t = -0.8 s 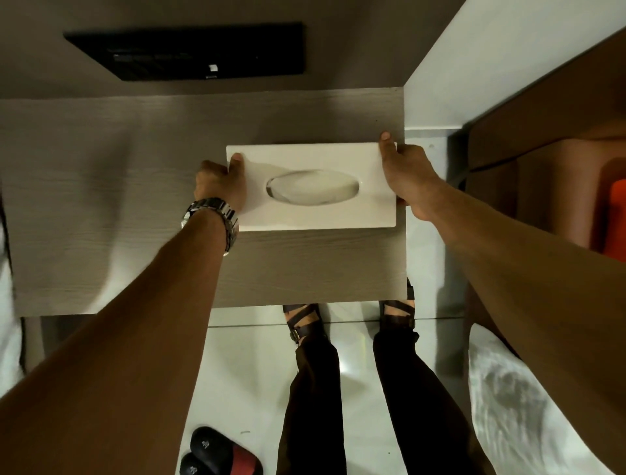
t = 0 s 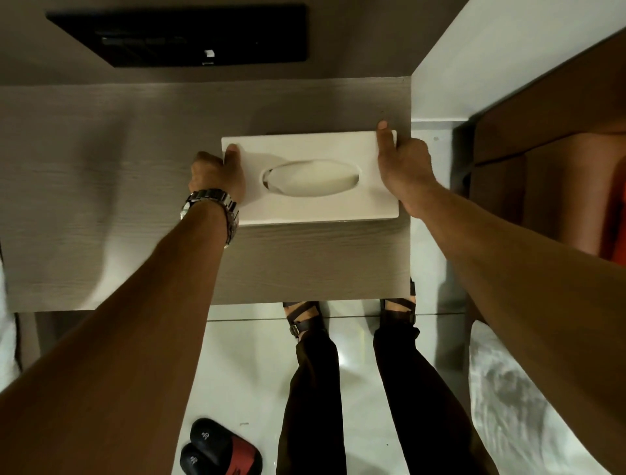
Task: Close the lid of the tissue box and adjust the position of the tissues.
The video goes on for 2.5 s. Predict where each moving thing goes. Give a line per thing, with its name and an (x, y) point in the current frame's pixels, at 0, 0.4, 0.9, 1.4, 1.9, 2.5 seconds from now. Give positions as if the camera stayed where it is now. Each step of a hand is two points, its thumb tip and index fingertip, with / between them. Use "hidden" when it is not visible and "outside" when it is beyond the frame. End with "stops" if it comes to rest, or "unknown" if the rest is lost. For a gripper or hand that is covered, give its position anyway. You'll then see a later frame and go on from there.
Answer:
white tissue box lid: (311, 177) (311, 181) (316, 213) stops
white tissue: (312, 179) (312, 179) (312, 179) (294, 212) (302, 211) (296, 214)
left hand: (230, 143)/(223, 165) (230, 153)/(226, 172) (271, 193)/(218, 166) (308, 263)/(261, 170) stops
right hand: (385, 120)/(383, 148) (386, 134)/(386, 152) (372, 169)/(388, 150) (301, 214)/(304, 209) (318, 212)/(323, 199) (307, 211)/(309, 203)

